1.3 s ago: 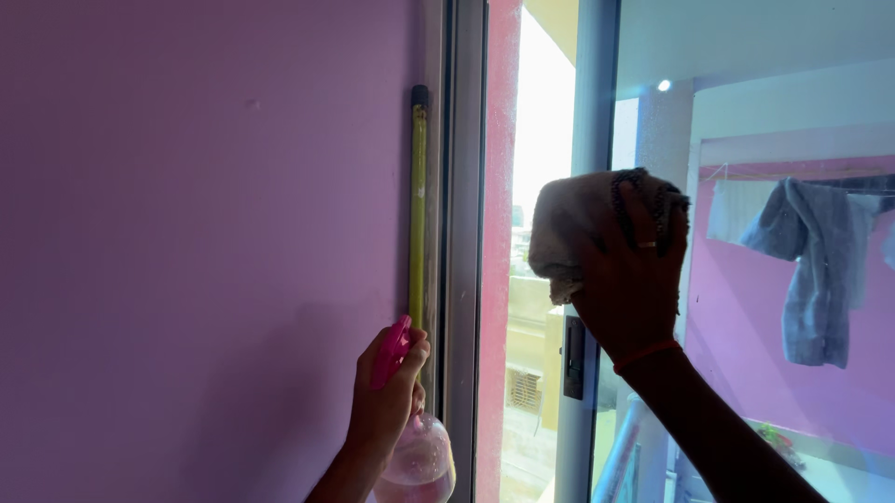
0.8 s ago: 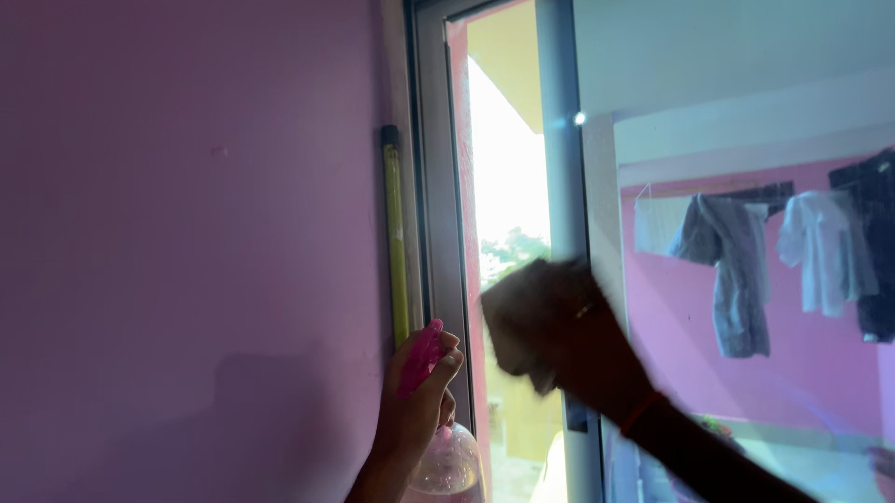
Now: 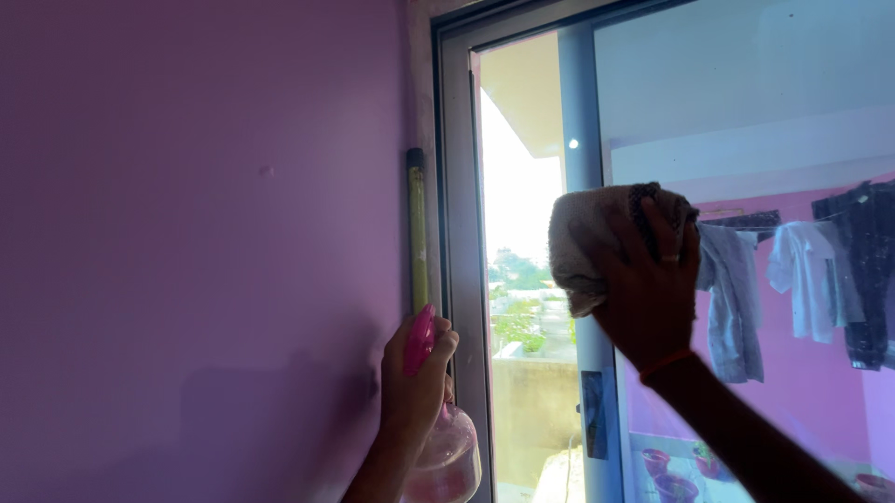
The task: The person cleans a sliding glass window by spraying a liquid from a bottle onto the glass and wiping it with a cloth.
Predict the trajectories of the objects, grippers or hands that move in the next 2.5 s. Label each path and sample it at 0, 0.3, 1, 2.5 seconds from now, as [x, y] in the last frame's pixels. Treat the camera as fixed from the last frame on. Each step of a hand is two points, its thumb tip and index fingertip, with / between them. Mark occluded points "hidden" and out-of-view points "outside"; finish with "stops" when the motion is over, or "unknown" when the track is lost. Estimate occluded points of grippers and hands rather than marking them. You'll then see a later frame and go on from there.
clear spray bottle with pink trigger: [438, 416] [442, 413] [437, 386] [422, 257]
grey-brown cleaning cloth: [613, 240] [525, 343] [515, 300] [574, 162]
left hand: [454, 335]/[448, 327] [454, 328]/[450, 325] [449, 309]/[432, 283] [433, 171]/[424, 159]
right hand: [581, 276]/[571, 231] [508, 376]/[478, 356] [512, 322]/[481, 296] [549, 185]/[537, 153]

